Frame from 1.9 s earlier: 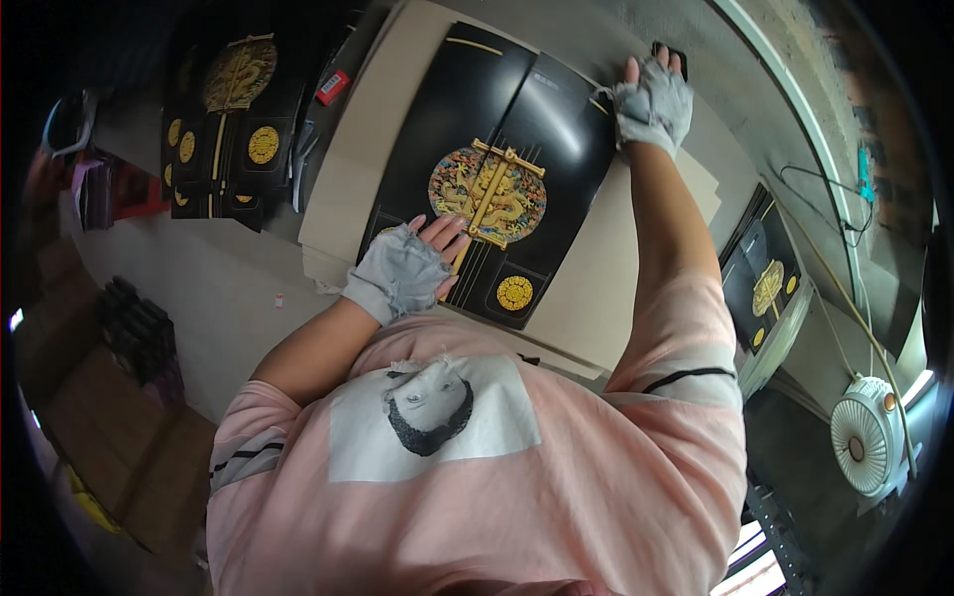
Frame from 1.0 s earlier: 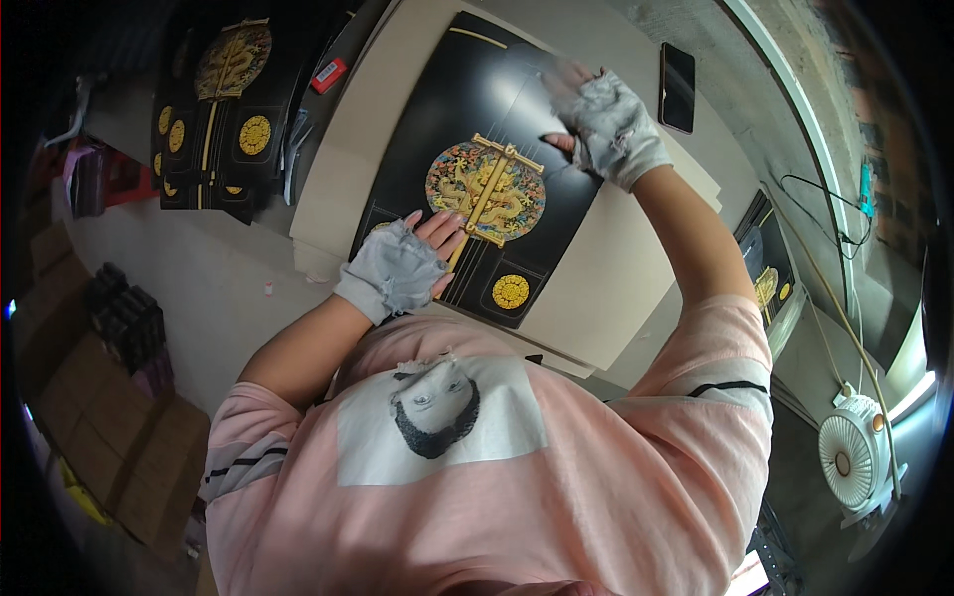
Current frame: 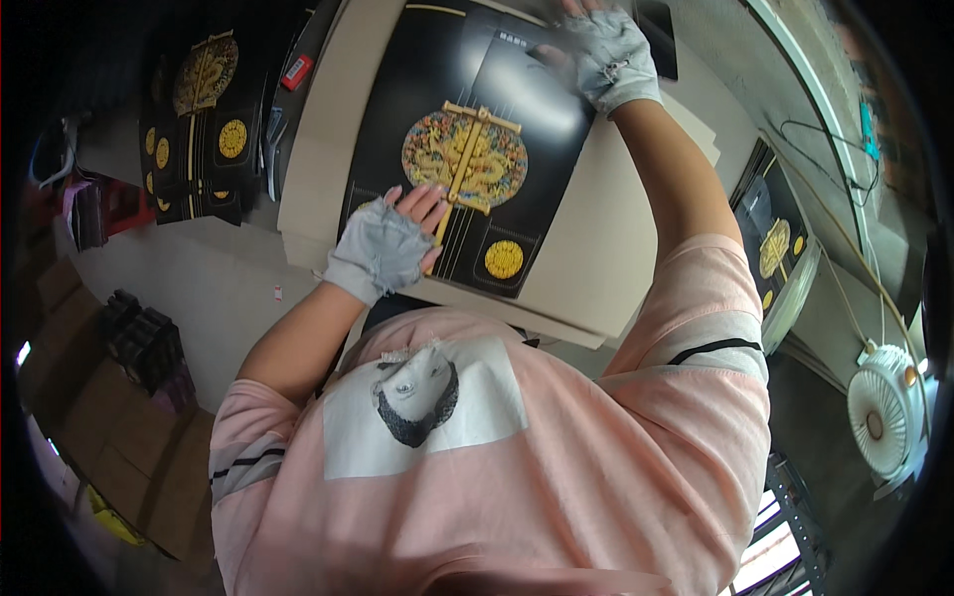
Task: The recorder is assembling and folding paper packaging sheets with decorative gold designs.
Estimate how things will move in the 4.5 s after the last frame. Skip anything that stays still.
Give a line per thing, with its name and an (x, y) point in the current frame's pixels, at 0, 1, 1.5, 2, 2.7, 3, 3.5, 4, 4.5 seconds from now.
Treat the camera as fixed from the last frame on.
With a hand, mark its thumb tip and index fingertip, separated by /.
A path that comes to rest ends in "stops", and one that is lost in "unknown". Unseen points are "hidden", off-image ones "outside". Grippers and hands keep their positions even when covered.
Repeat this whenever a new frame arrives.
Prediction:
black packaging sheet with gold dragon emblem: (467, 150) (468, 159) (435, 135) (237, 54) (208, 81) stops
black and gold packaging sheet with beige back: (608, 238) (608, 238) (608, 238) (608, 238) (451, 156) (456, 156) (484, 167) (535, 179) (527, 199)
left hand: (432, 254)/(439, 207) (444, 271)/(461, 225) (424, 264)/(458, 231) (262, 145)/(269, 107) (352, 179)/(329, 131) (350, 174)/(322, 127) (347, 135)/(333, 67) (483, 191)/(482, 109) (482, 182)/(481, 106)
right hand: (539, 53)/outside (535, 251)/(560, 242) (525, 235)/(549, 201) (488, 167)/(520, 134) (568, 221)/(602, 206) (565, 222)/(600, 208) (561, 224)/(597, 208) (555, 222)/(589, 206) (479, 188)/(491, 206)

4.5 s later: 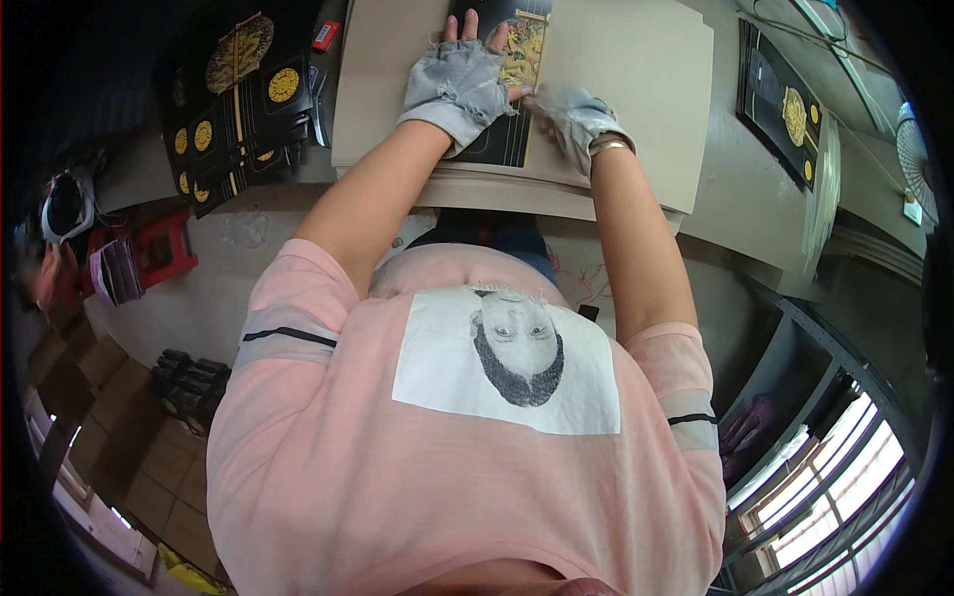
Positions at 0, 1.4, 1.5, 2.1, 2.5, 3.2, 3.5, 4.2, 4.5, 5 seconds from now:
black and gold packaging sheet with beige back: (571, 67) (572, 73) (569, 66) (561, 47) (558, 30) (552, 31) (550, 44) (555, 70) (530, 69) (543, 74)
left hand: (522, 84)/(502, 20) (486, 126)/(490, 70) (482, 117)/(482, 61) (478, 104)/(455, 51) outside outside (445, 90)/(429, 51) (442, 57)/(401, 20) (412, 78)/(389, 36) (440, 84)/(427, 44)
right hand: (520, 98)/(535, 116) (505, 121)/(536, 87) (499, 125)/(530, 87) (503, 133)/(527, 91) (501, 145)/(523, 103) (502, 142)/(526, 99) (504, 132)/(528, 91) (555, 128)/(577, 110) (674, 158)/(689, 168) (680, 156)/(693, 170)

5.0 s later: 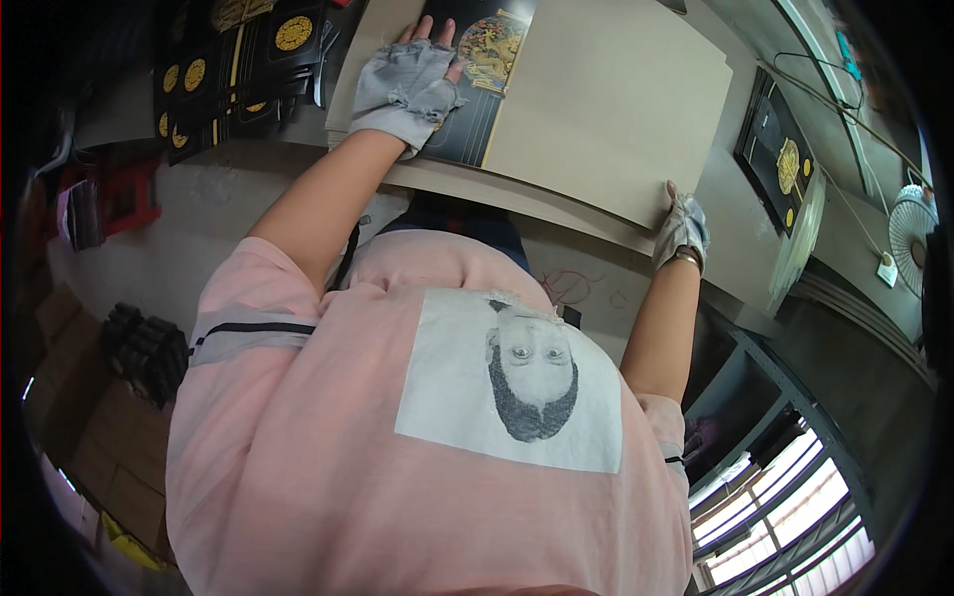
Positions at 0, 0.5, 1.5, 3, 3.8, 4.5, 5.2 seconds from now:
left hand: (451, 67)/(449, 24) (449, 172)/(471, 94) (464, 162)/(479, 112) (459, 161)/(476, 109) (463, 160)/(480, 116) (461, 156)/(461, 118) (476, 46)/outside
right hand: (670, 181)/(679, 197) (547, 79)/(544, 94) (503, 86)/(510, 91) (542, 55)/(536, 66) (509, 66)/(517, 66) (458, 89)/(490, 50) (452, 107)/(482, 63)

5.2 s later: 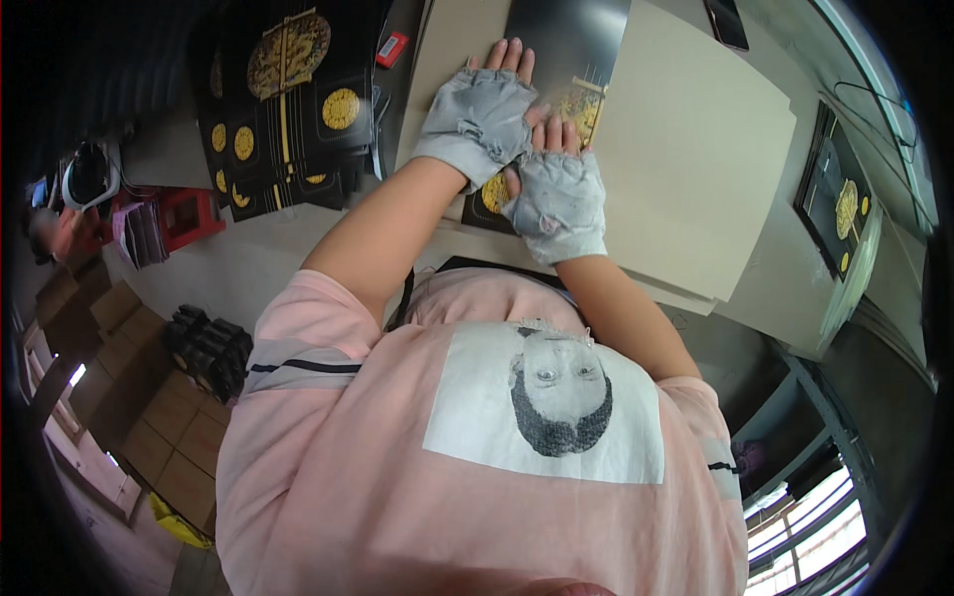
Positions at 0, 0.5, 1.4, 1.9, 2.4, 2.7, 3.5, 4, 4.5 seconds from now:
black and gold packaging sheet with beige back: (626, 127) (624, 122) (624, 130) (620, 137) (623, 114) (627, 134) (626, 143) (588, 132) (585, 130)
left hand: (535, 105)/(525, 51) outside (473, 192)/(456, 142) (548, 131)/(538, 79) unknown
right hand: (515, 174)/(543, 126) (501, 190)/(531, 140) (518, 166)/(545, 124) (576, 271)/(596, 237) (728, 240)/(735, 249) (748, 261)/(747, 238) (663, 179)/(722, 153) (599, 178)/(645, 130) unknown

